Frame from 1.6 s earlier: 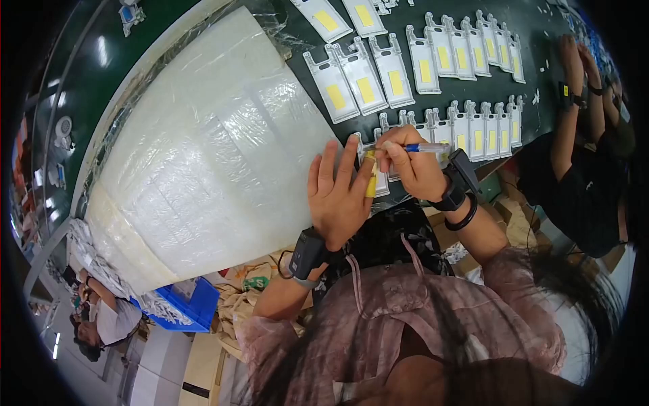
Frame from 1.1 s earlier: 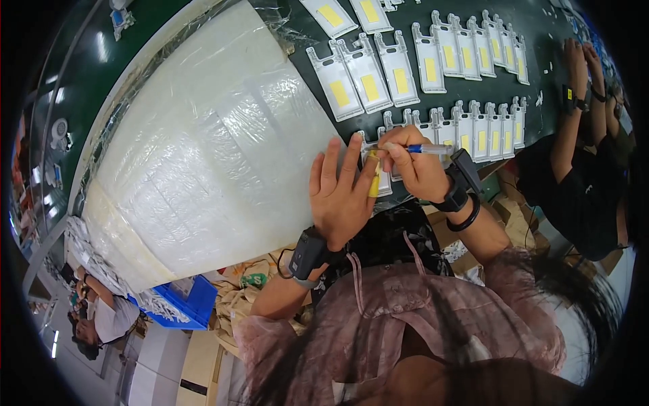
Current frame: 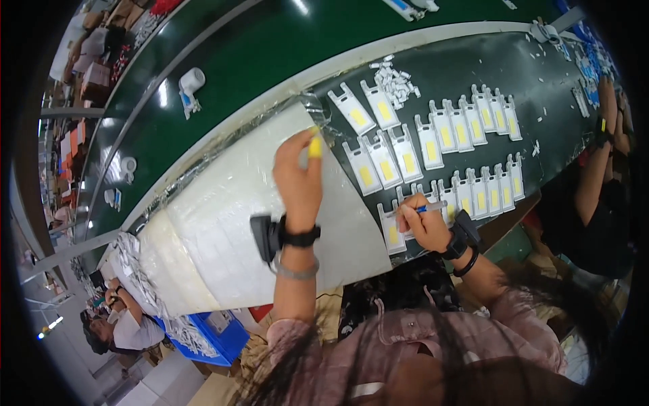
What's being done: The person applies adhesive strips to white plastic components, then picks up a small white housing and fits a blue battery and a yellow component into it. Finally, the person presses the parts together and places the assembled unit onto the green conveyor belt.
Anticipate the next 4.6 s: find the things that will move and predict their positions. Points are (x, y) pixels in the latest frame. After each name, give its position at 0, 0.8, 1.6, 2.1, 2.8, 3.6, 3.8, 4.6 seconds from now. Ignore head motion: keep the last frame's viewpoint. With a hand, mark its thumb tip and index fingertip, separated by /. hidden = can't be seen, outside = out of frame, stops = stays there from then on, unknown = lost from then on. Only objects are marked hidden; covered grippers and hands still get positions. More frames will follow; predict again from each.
small screwdriver with blue and clear handle: (422, 209) (423, 214) (442, 222) (441, 217) (438, 254) stops
left hand: (318, 152)/(316, 136) (362, 69)/(371, 65) (318, 189)/(314, 180) (299, 195)/(296, 183) (369, 221)/(377, 203) (399, 216)/(402, 201) stops
right hand: (405, 210)/(405, 215) (404, 215)/(402, 218) (428, 218)/(423, 224) (425, 214)/(419, 217) (424, 241)/(419, 236) (420, 247)/(416, 240) stops

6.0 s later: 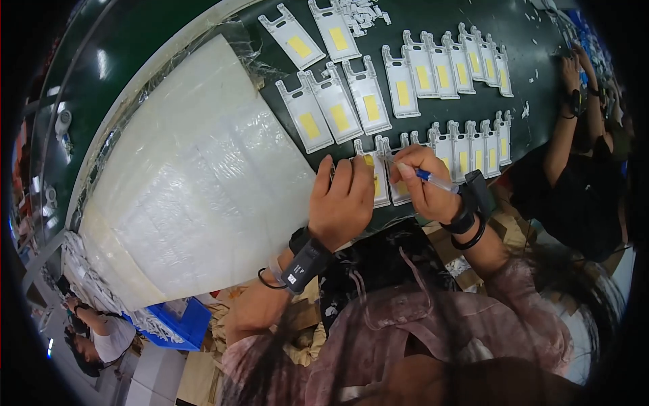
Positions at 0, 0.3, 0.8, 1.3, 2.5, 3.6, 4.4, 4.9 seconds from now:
small screwdriver with blue and clear handle: (422, 175) (419, 178) (423, 174) (411, 175) (426, 189) (428, 225) (446, 190) (441, 176)
left hand: (362, 188)/(367, 166) (364, 188)/(367, 166) (363, 191)/(368, 169) (363, 192)/(370, 169) outside (375, 173)/(390, 158) (384, 181)/(389, 156) (388, 182)/(390, 155)
right hand: (399, 170)/(399, 167) (393, 172)/(396, 166) (398, 171)/(400, 167) (389, 173)/(385, 167) (403, 186)/(404, 183) (408, 218)/(407, 203) (426, 181)/(423, 178) (422, 165)/(421, 164)

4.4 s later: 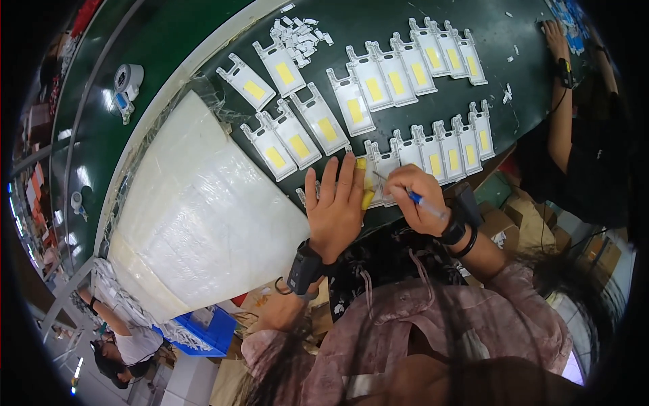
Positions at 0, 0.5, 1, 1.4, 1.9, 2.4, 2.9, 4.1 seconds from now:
small screwdriver with blue and clear handle: (415, 197) (408, 184) (405, 184) (408, 171) (403, 173) (396, 184) (397, 180) (392, 175)
left hand: (359, 194)/(358, 170) (362, 194)/(360, 169) (363, 193)/(361, 168) (363, 191)/(363, 167) (360, 194)/(362, 170) (360, 193)/(361, 173) (361, 192)/(361, 169) (283, 15)/(288, 12)
right hand: (393, 190)/(389, 188) (387, 176)/(386, 175) (381, 175)/(382, 169) (386, 165)/(385, 164) (382, 173)/(377, 171) (372, 174)/(369, 170) stops

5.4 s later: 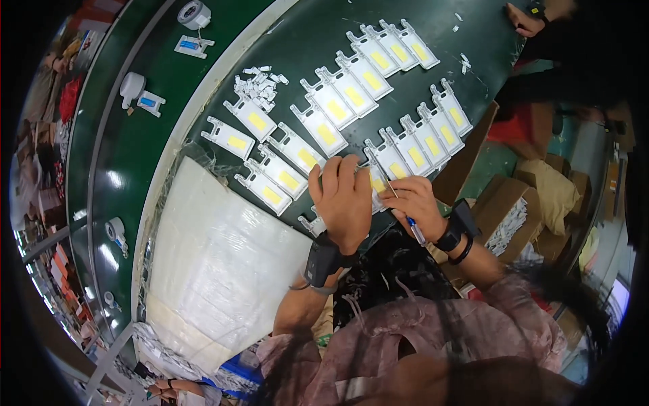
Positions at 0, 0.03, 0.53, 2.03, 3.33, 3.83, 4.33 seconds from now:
small screwdriver with blue and clear handle: (411, 221) (411, 221) (414, 220) (408, 188) (411, 177) (411, 173) (409, 171)
left hand: (362, 181)/(365, 170) (362, 181)/(364, 170) (362, 184)/(362, 173) (375, 199)/(366, 180) (378, 204)/(372, 181) stops
right hand: (393, 209)/(387, 202) (393, 209)/(387, 202) (395, 212)/(388, 204) (386, 178)/(389, 174) (387, 175)/(384, 176) stops

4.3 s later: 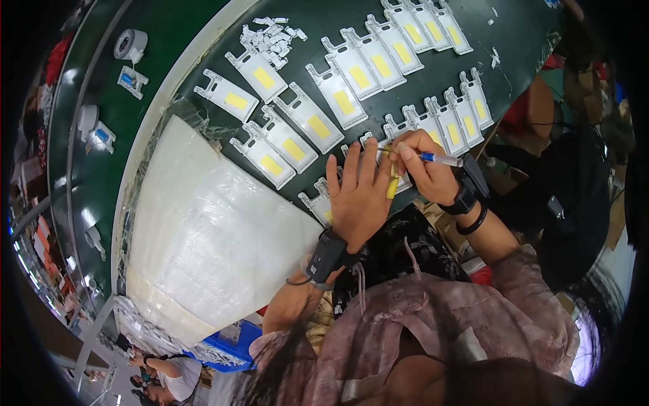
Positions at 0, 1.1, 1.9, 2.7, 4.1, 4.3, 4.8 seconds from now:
small screwdriver with blue and clear handle: (427, 156) (425, 148) (426, 158) (463, 173) (448, 186) (448, 185) (463, 177)
left hand: (389, 180)/(385, 155) (225, 113)/(219, 94) (247, 31)/(256, 22) (383, 156)/(400, 135) (392, 143)/(398, 132) (395, 141)/(399, 134) (393, 157)/(393, 134)
right hand: (402, 152)/(398, 153) (405, 141)/(403, 148) (406, 152)/(405, 159) (441, 159)/(436, 161) (425, 170)/(423, 164) (427, 170)/(422, 165) (441, 161)/(433, 158)

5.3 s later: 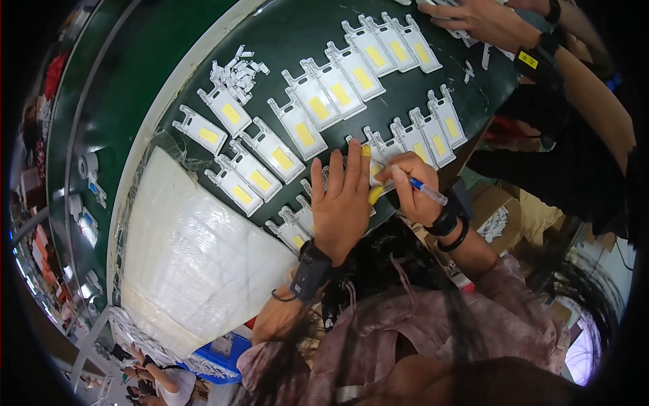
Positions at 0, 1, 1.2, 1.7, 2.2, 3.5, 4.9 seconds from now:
small screwdriver with blue and clear handle: (416, 184) (417, 184) (418, 184) (417, 184) (410, 172) (409, 167) (400, 163)
right hand: (396, 170)/(390, 172) (394, 174)/(391, 174) (395, 174)/(393, 174) (398, 173)/(391, 175) (387, 163)/(388, 160) (387, 158)/(382, 159) (378, 157)/(376, 161)

